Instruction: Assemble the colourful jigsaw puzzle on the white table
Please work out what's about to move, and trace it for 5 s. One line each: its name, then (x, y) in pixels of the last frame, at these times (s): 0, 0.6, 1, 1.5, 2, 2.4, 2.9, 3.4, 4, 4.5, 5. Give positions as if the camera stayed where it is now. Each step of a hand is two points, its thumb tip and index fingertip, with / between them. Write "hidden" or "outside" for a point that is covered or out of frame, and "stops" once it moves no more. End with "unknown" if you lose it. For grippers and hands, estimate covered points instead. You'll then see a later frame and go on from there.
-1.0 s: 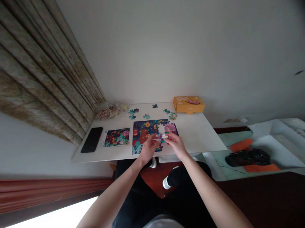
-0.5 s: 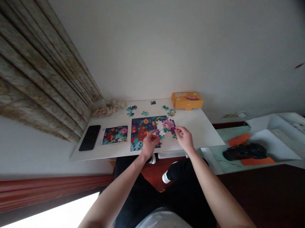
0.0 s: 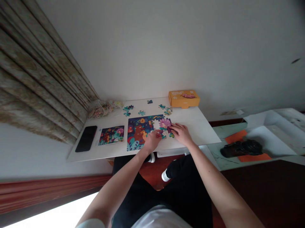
purple, white and teal puzzle piece: (162, 134) (164, 133) (164, 133) (164, 134) (161, 133) (162, 131) (181, 125) (181, 125) (180, 125) hidden hidden
light turquoise puzzle piece: (142, 113) (142, 113) (142, 113) (142, 113) (142, 113) (142, 113) (143, 113) (147, 113) (155, 135) (180, 124) (177, 124)
left hand: (160, 138)/(162, 132) (162, 139)/(161, 133) (162, 139)/(162, 133) (161, 140)/(162, 135) (159, 141)/(159, 136) (159, 138)/(159, 133) (144, 114)/(142, 109) (146, 112)/(145, 111) (154, 137)/(151, 138) (142, 131)/(142, 129) (129, 115)/(126, 111)
right hand: (172, 130)/(168, 127) (172, 130)/(168, 127) (172, 130)/(168, 127) (172, 131)/(168, 127) (171, 129)/(171, 128) (163, 132)/(163, 130) (182, 124)/(182, 123) (183, 125)/(183, 123) (159, 137)/(159, 132) (181, 124)/(183, 123) (180, 125)/(179, 124)

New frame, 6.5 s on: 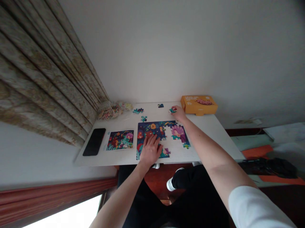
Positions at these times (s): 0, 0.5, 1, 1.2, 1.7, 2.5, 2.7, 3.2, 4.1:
light turquoise puzzle piece: (195, 133) (195, 134) (195, 134) (195, 134) (195, 134) (195, 134) (195, 134) (194, 131) (170, 143)
teal and pink puzzle piece: (173, 110) (174, 135) (168, 140) (165, 140) (163, 142) (163, 143) hidden hidden hidden
left hand: (161, 146)/(162, 140) (159, 131)/(162, 130) (163, 153)/(162, 144) (164, 152)/(161, 143) (164, 152)/(162, 146) (163, 152)/(164, 147) (167, 156)/(167, 147) stops
right hand: (170, 113)/(171, 108) (172, 138)/(175, 135) (167, 142)/(168, 135) (164, 141)/(163, 137) (165, 143)/(162, 140) (168, 149)/(163, 144) (190, 140)/(188, 136) (191, 135)/(188, 128) (171, 147)/(165, 143)

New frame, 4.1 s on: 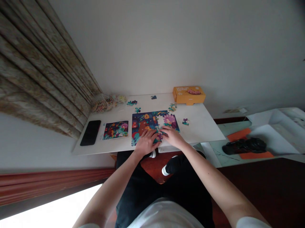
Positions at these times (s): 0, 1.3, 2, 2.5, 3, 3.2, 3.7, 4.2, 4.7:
left hand: (160, 142)/(159, 134) (164, 141)/(164, 132) (162, 140)/(163, 133) (161, 138)/(163, 133) (160, 138)/(162, 133) (155, 131)/(156, 127) (134, 106)/(130, 102) (139, 104)/(135, 99) (142, 103)/(138, 98)
right hand: (163, 134)/(158, 131) (173, 129)/(170, 123) (184, 124)/(186, 117) (184, 124)/(183, 119) (178, 125)/(178, 119) (174, 129)/(173, 124) (181, 121)/(180, 118) stops

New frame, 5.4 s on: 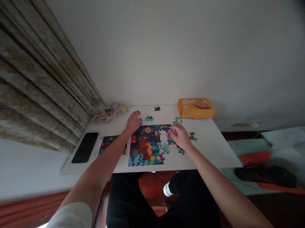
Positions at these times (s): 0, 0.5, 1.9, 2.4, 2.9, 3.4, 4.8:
teal patterned puzzle piece: (149, 118) (150, 118) (172, 145) stops
left hand: (140, 119)/(140, 114) (154, 148)/(152, 138) (168, 159)/(170, 152) (169, 160)/(172, 151) (169, 159)/(171, 150) (168, 159)/(171, 150) (141, 120)/(140, 115)
right hand: (170, 131)/(168, 130) (151, 121)/(148, 115) (174, 146)/(171, 142) (176, 148)/(173, 145) (173, 153)/(168, 146) (173, 153)/(168, 147) (179, 137)/(176, 136)

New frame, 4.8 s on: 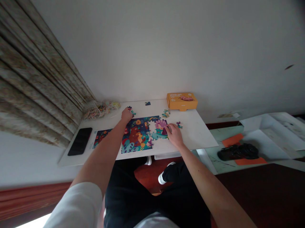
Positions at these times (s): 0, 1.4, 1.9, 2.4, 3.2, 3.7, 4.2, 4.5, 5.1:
teal leafy puzzle piece: (132, 114) (161, 141) (165, 140) (165, 141) (161, 143) (161, 144) (166, 141) stops
left hand: (133, 115)/(132, 110) (151, 141)/(152, 136) (151, 144)/(151, 135) (149, 144)/(150, 138) (160, 148)/(161, 139) (161, 148)/(160, 140) (155, 147)/(155, 140) (150, 145)/(151, 138) (150, 144)/(151, 139)
right hand: (166, 127)/(165, 127) (162, 142)/(163, 138) (167, 140)/(169, 137) (167, 140)/(169, 138) (163, 144)/(166, 141) (160, 145)/(163, 141) (165, 143)/(167, 136) (167, 142)/(169, 140) (166, 143)/(165, 138)

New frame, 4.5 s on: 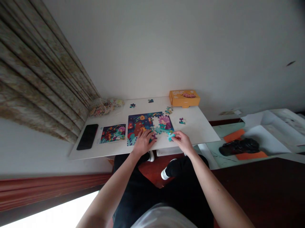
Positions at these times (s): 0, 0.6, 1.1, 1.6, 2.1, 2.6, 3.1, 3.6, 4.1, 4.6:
teal leafy puzzle piece: (171, 136) (171, 137) (167, 138) (165, 138) (165, 139) (166, 141) (175, 120) stops
dark blue and purple puzzle piece: (132, 105) (132, 105) (132, 105) (132, 105) (133, 104) (137, 104) (153, 117) (155, 119) (154, 120) (152, 122)
left hand: (154, 139)/(155, 133) (154, 139)/(155, 134) (154, 139)/(155, 134) (143, 125)/(144, 121) (134, 106)/(131, 104) (139, 106)/(138, 104) (156, 120)/(154, 118) (154, 120)/(156, 118) (150, 120)/(153, 118) (151, 127)/(152, 121)
right hand: (171, 137)/(173, 135) (170, 137)/(169, 133) (164, 138)/(167, 136) (166, 139)/(166, 133) (167, 145)/(164, 144) (168, 144)/(164, 140) (173, 120)/(174, 119) (170, 118)/(169, 117) (157, 122)/(153, 117) (157, 122)/(153, 119)

